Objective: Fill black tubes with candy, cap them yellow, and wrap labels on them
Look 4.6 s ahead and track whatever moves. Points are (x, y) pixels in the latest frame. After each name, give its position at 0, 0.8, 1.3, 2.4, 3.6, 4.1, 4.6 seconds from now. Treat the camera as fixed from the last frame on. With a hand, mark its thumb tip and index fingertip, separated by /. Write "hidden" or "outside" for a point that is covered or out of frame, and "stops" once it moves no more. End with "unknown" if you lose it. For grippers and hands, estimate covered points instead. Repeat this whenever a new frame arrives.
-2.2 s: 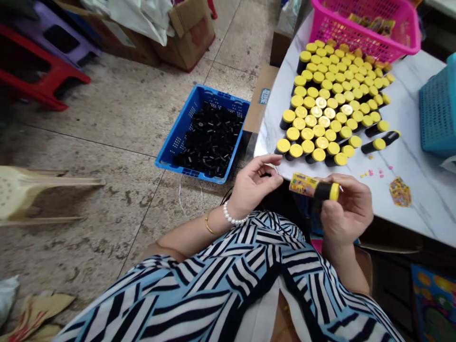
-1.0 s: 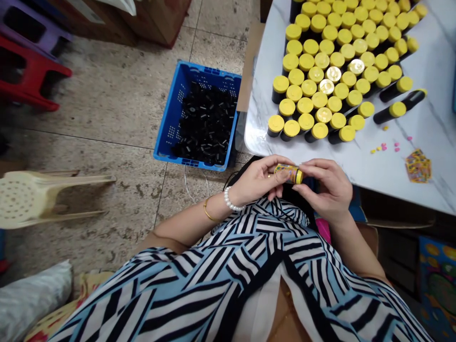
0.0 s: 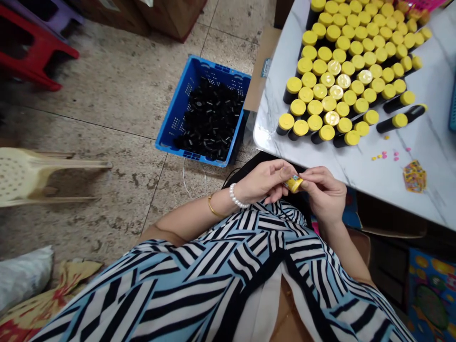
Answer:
black tube with yellow cap: (293, 182) (297, 178) outside hidden hidden hidden hidden
colorful yellow label sleeve: (291, 181) (295, 176) outside hidden hidden hidden hidden
colorful yellow label sleeve: hidden hidden hidden (308, 177) (285, 172) (276, 178) (275, 172)
left hand: (300, 172)/(293, 178) (295, 168)/(294, 172) (271, 163)/(271, 167) (313, 176)/(299, 180) (271, 169)/(273, 172) (275, 182)/(275, 183) (268, 175)/(267, 175)
right hand: (303, 184)/(303, 180) (310, 181)/(305, 162) outside (313, 180)/(306, 178) (288, 170)/(291, 181) (275, 177)/(276, 178) (280, 167)/(280, 175)

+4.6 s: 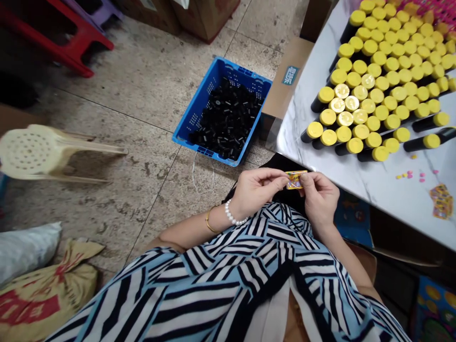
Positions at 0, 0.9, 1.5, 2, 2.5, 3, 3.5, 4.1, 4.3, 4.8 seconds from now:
black tube with yellow cap: (325, 140) (325, 142) (330, 164) (322, 168) (325, 175) (310, 177) (308, 177) (313, 179) (313, 187) (316, 177)
colorful yellow label sleeve: (296, 180) (292, 165) (305, 164) (304, 164) (315, 173) (309, 176) (305, 176) (310, 176) (310, 182) (314, 174)
left hand: (292, 181)/(287, 181) (291, 166)/(290, 165) (303, 161)/(297, 164) (304, 158)/(298, 162) (302, 174)/(302, 150) (316, 191)/(316, 168) (322, 186)/(317, 176) (324, 178)/(315, 179) (324, 178)/(312, 184) (320, 166)/(310, 183)
right hand: (302, 175)/(298, 182) (319, 149)/(332, 131) (334, 167)/(341, 157) (324, 174)/(338, 165) (321, 186)/(341, 168) (319, 192)/(328, 170) (313, 190)/(322, 171) (322, 192)/(326, 170) (317, 193)/(322, 181) (309, 194)/(319, 174)

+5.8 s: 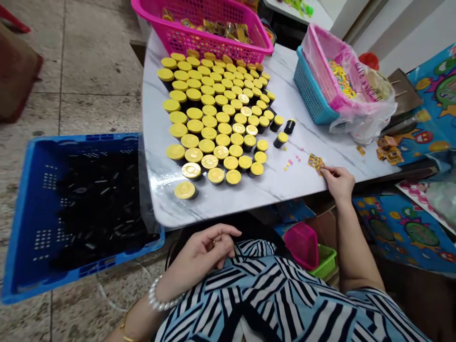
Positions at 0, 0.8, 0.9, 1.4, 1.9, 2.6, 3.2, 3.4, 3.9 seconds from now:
black tube with yellow cap: (186, 192) (186, 192) (186, 192) (186, 192) (186, 192) (186, 192) (186, 192) (191, 208) (204, 222)
colorful yellow label sleeve: (317, 163) (317, 163) (315, 161) (278, 201) (222, 236) (220, 235) (185, 241) (180, 239) (187, 234)
left hand: (234, 238)/(240, 235) (238, 235)/(241, 233) (235, 235)/(238, 233) (253, 229)/(250, 216) (229, 252)/(218, 233) (192, 258)/(198, 254) (172, 260)/(180, 241) (161, 256)/(172, 249) (173, 247)/(183, 238)
right hand: (325, 167)/(326, 167) (326, 161)/(328, 157) (322, 159)/(326, 152) (288, 197)/(289, 195) (226, 241)/(230, 232) (218, 233)/(226, 232) (178, 219)/(182, 196) (178, 224)/(181, 204) (200, 236)/(203, 214)

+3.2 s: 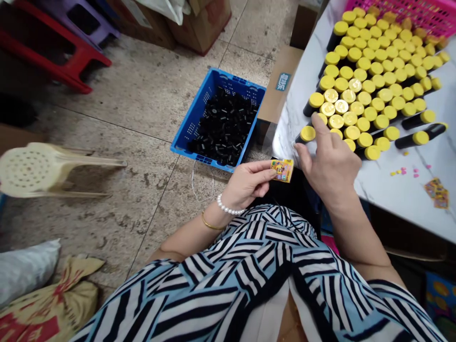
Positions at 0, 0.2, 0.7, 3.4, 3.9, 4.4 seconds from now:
black tube with yellow cap: (305, 136) (299, 149) (307, 164) (320, 173) (326, 184) (305, 190)
colorful yellow label sleeve: (281, 170) (279, 166) (288, 165) (319, 173) (325, 182) (303, 188)
left hand: (279, 173)/(278, 168) (273, 167)/(272, 169) (286, 164)/(285, 166) (332, 190)/(335, 176) (353, 178)/(325, 181) (317, 178)/(305, 178)
right hand: (296, 149)/(306, 134) (295, 152)/(302, 139) (312, 169)/(318, 155) unknown

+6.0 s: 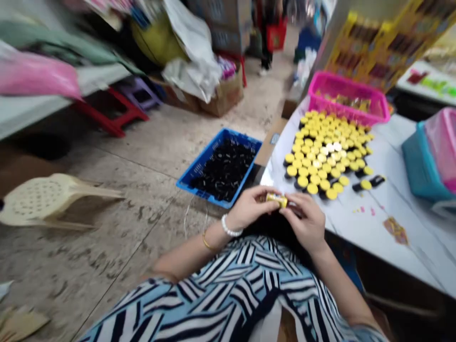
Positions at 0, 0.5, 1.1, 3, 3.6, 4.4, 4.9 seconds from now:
black tube with yellow cap: (278, 200) (282, 205) (282, 214) hidden hidden hidden hidden
colorful yellow label sleeve: (275, 199) (280, 204) (280, 212) hidden hidden hidden hidden
colorful yellow label sleeve: hidden hidden hidden (397, 231) (313, 214) (294, 215) (293, 212)
left hand: (282, 208)/(280, 198) (283, 208)/(286, 197) (283, 207)/(283, 210) (299, 233)/(300, 235) (309, 218)/(307, 211) (291, 210)/(288, 212) (288, 209)/(282, 211)
right hand: (286, 214)/(286, 201) (286, 215)/(289, 202) (289, 218)/(287, 215) (407, 239)/(408, 240) (321, 218)/(320, 216) (307, 212)/(307, 206) (294, 211)/(294, 216)

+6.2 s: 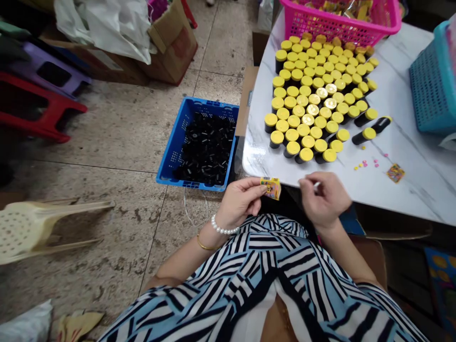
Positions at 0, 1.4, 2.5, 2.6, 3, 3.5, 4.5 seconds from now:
black tube with yellow cap: (326, 157) (308, 174) (286, 185) (282, 189) (287, 188) (282, 185) (283, 186)
colorful yellow label sleeve: (270, 188) (283, 176) (277, 184) (276, 189) (284, 187) (281, 184) (280, 184)
left hand: (270, 187)/(271, 185) (283, 175)/(280, 177) (284, 189)/(281, 175) (286, 193)/(284, 183) (285, 188)/(284, 180) (286, 189)/(283, 173) (290, 172)/(283, 191)
right hand: (297, 179)/(304, 177) (313, 176)/(309, 166) (288, 194)/(295, 176) (287, 197)/(288, 179) (299, 199)/(299, 184) (285, 198)/(290, 183) (289, 188)/(290, 181)

